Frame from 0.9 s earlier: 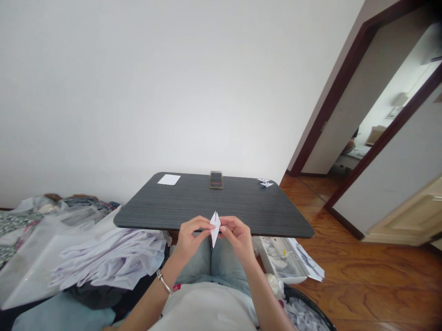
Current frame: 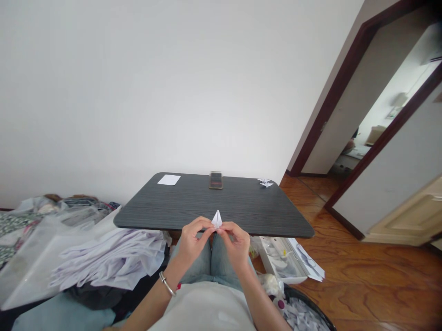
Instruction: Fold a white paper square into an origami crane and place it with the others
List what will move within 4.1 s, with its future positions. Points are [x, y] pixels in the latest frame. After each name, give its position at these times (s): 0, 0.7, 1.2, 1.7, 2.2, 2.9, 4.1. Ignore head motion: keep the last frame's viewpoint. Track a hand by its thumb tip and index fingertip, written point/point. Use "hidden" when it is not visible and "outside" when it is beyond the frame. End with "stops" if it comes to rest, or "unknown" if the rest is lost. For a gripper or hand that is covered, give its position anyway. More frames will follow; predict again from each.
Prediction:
left hand: [213, 228]/[215, 232] [215, 222]/[213, 225] [216, 223]/[214, 220] [214, 220]/[212, 225] [211, 218]/[210, 222] [213, 220]/[213, 221] [217, 224]/[217, 225]
right hand: [220, 230]/[217, 232] [217, 228]/[216, 234] [217, 228]/[224, 228] [214, 229]/[217, 229] [213, 229]/[218, 225] [213, 230]/[216, 224] [216, 226]/[224, 220]

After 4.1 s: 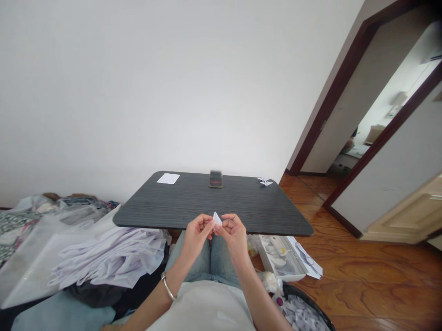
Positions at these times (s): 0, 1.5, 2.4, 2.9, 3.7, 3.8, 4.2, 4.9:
right hand: [215, 225]/[223, 218] [212, 227]/[214, 237] [219, 221]/[217, 230] [218, 224]/[215, 224] [220, 225]/[216, 226] [220, 225]/[217, 226] [218, 225]/[215, 226] [219, 225]/[219, 225]

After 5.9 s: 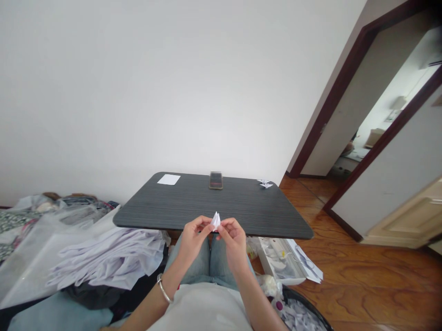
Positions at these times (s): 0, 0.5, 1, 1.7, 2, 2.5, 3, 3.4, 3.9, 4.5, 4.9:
partly folded white paper crane: [215, 222] [213, 225] [212, 227] [212, 227] [211, 227] [211, 227] [211, 225] [211, 226] [208, 228] stops
left hand: [214, 224]/[215, 228] [213, 221]/[215, 217] [211, 221]/[213, 217] [210, 219]/[210, 222] [209, 219]/[209, 225] [209, 220]/[209, 226] [206, 216]/[210, 224] [208, 220]/[209, 223] [205, 223]/[204, 230] [202, 224]/[203, 232] [202, 226]/[205, 230]
right hand: [219, 227]/[221, 227] [217, 229]/[219, 229] [216, 231]/[217, 231] [216, 230]/[217, 230] [217, 230]/[217, 231] [216, 230]/[216, 232] [218, 231]/[216, 232] [221, 232]/[216, 234] [217, 232]/[213, 232] [215, 232]/[213, 231] [217, 231]/[213, 236]

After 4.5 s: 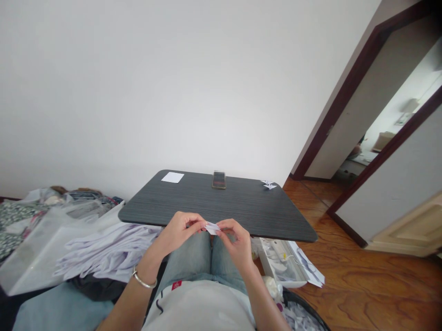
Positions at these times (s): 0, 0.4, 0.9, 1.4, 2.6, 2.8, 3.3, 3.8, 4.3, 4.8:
left hand: [207, 222]/[207, 231] [206, 224]/[210, 229] [207, 230]/[211, 233] [205, 230]/[209, 231] [207, 226]/[209, 231] [208, 226]/[211, 231] [211, 228]/[211, 231] [209, 224]/[210, 231] [206, 221]/[210, 230] [207, 221]/[209, 212]
right hand: [219, 231]/[217, 230] [221, 230]/[217, 235] [225, 229]/[218, 235] [225, 229]/[218, 235] [227, 228]/[220, 233] [227, 227]/[221, 232] [226, 229]/[218, 234] [225, 228]/[219, 234] stops

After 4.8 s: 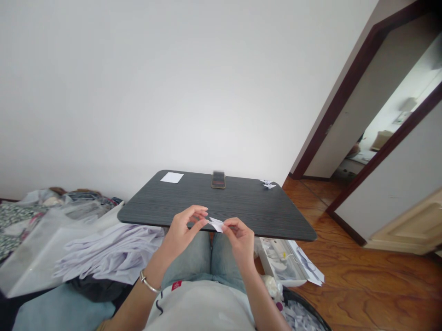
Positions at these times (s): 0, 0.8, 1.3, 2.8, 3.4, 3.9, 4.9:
partly folded white paper crane: [217, 224] [219, 225] [220, 229] [221, 229] [221, 236] [222, 237] [223, 232]
left hand: [206, 221]/[209, 212] [218, 225]/[217, 216] [220, 228]/[219, 223] [223, 228]/[221, 238] [224, 233]/[220, 244] [224, 235]/[220, 244] [227, 237]/[222, 238]
right hand: [224, 225]/[224, 227] [224, 226]/[228, 225] [221, 227]/[224, 231] [225, 230]/[224, 231] [225, 237]/[225, 237] [228, 239]/[226, 239] [232, 235]/[225, 240]

